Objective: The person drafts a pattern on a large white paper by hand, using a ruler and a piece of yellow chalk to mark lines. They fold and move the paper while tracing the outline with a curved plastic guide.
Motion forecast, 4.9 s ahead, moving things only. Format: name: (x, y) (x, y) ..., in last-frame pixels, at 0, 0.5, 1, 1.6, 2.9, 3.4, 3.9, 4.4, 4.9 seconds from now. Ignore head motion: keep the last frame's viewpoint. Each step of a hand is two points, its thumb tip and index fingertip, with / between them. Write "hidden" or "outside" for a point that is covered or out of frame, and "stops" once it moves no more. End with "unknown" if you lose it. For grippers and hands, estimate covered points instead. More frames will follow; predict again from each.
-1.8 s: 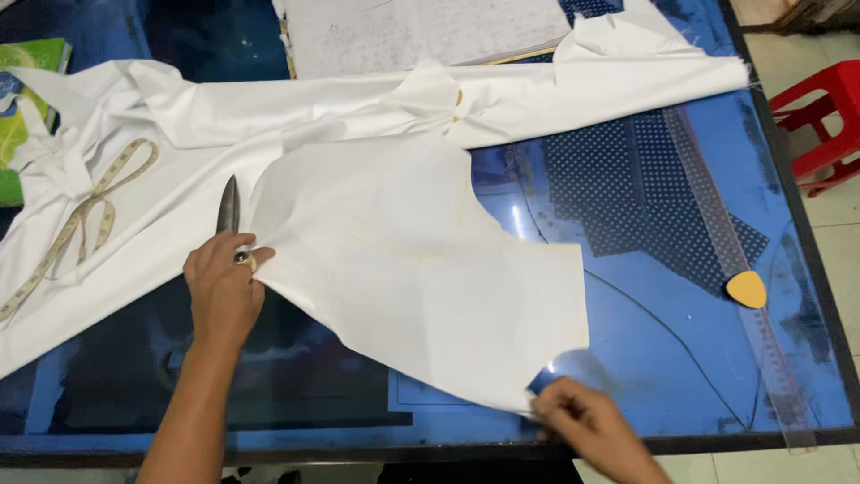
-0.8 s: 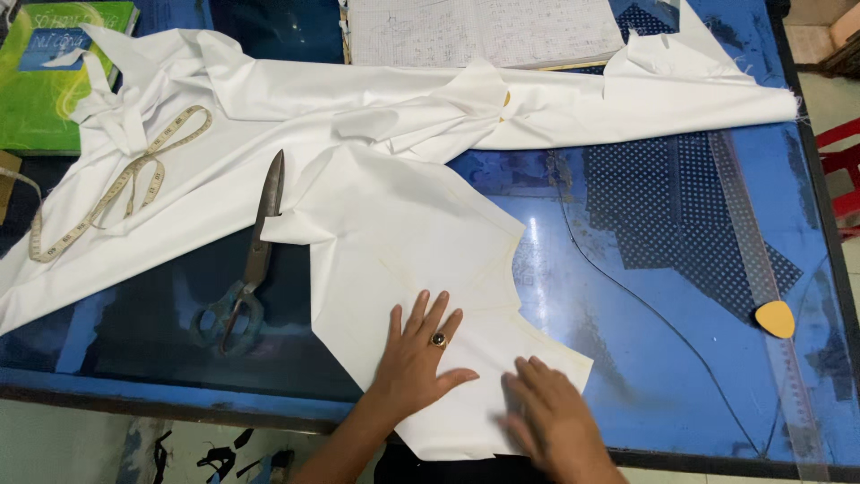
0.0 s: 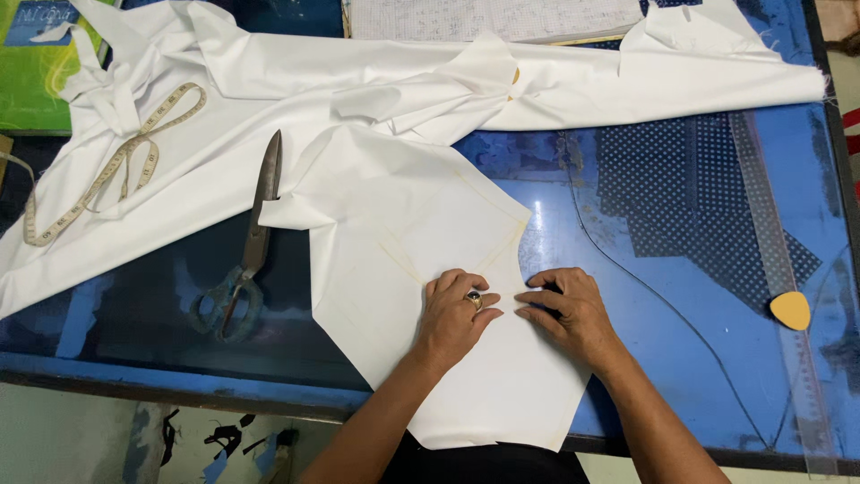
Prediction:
left hand: (497, 313)/(496, 300) (495, 309)/(496, 304) (497, 306)/(495, 303) (496, 305)/(494, 303) (478, 307)/(477, 297) (482, 301)/(481, 298) stops

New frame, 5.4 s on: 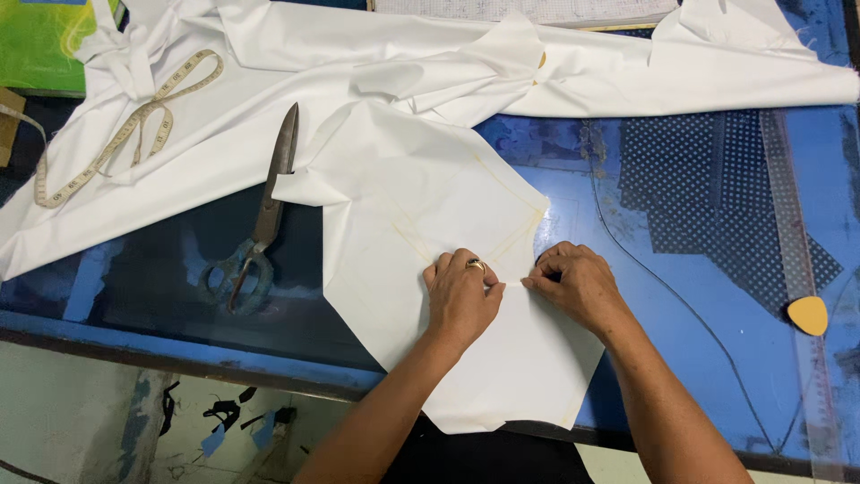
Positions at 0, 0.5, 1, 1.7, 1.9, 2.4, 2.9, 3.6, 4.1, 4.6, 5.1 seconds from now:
left hand: (498, 287)/(491, 286) (498, 287)/(491, 286) (500, 291)/(503, 292) (498, 293)/(515, 289) (498, 292)/(514, 289) (489, 297)/(514, 292) (493, 300)/(515, 291) (507, 311)/(506, 286) (516, 330)/(524, 318) (511, 323)/(515, 311) (506, 331)/(513, 318)
right hand: (528, 283)/(535, 283) (528, 279)/(535, 280) (526, 280)/(534, 282) (535, 338)/(529, 312) (509, 335)/(519, 308) (531, 325)/(524, 290) (530, 322)/(524, 287) (545, 317)/(525, 288) (541, 313)/(523, 288) (555, 313)/(526, 286) (513, 368)/(542, 314)

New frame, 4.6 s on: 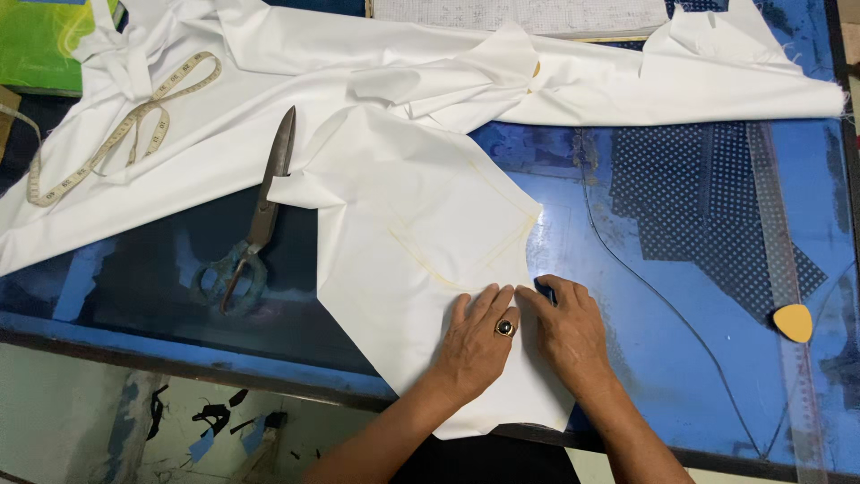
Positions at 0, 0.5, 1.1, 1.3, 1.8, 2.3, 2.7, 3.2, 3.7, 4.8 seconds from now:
left hand: (506, 323)/(510, 311) (501, 331)/(508, 318) (496, 330)/(505, 318) (497, 328)/(506, 317) (491, 297)/(485, 279) (497, 288)/(488, 287) (496, 288)/(486, 286) (513, 316)/(524, 301) (531, 320)/(525, 290) (542, 331)/(528, 296)
right hand: (549, 314)/(522, 287) (508, 368)/(537, 314) (535, 328)/(523, 291) (543, 325)/(524, 290) (554, 328)/(523, 288) (550, 329)/(524, 287) (551, 325)/(525, 285) (551, 321)/(525, 286) (586, 301)/(553, 285) (582, 318)/(569, 301)

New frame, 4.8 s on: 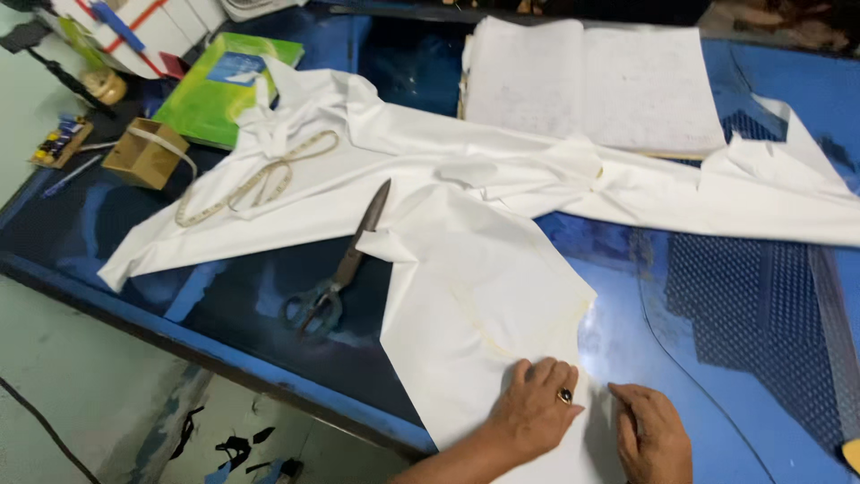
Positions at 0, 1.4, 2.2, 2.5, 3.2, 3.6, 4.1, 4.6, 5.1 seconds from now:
yellowish plastic French curve: (598, 173) (598, 173) (577, 158) (590, 153) (762, 196) (618, 366) (608, 365) (609, 369) (613, 369)
left hand: (583, 412)/(572, 374) (585, 402)/(564, 364) (559, 354)/(557, 369) (562, 358)/(558, 374) (579, 399)/(571, 356) (580, 402)/(573, 360) stops
right hand: (626, 409)/(612, 388) (607, 242)/(606, 233) (557, 174)/(595, 160) (565, 160)/(594, 158) (859, 182)/(848, 157) (642, 317)/(634, 314) (668, 427)/(663, 384) (693, 443)/(680, 399) (681, 454)/(674, 406)

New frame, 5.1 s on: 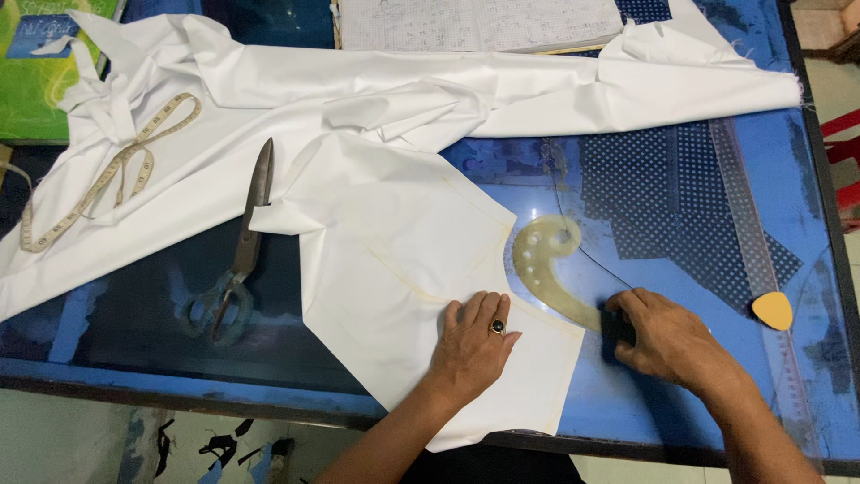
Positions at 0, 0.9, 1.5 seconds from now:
yellowish plastic French curve: (551, 286) (545, 289) (536, 299)
right hand: (621, 349)/(610, 307) (593, 347)/(597, 311) (577, 345)/(579, 315)

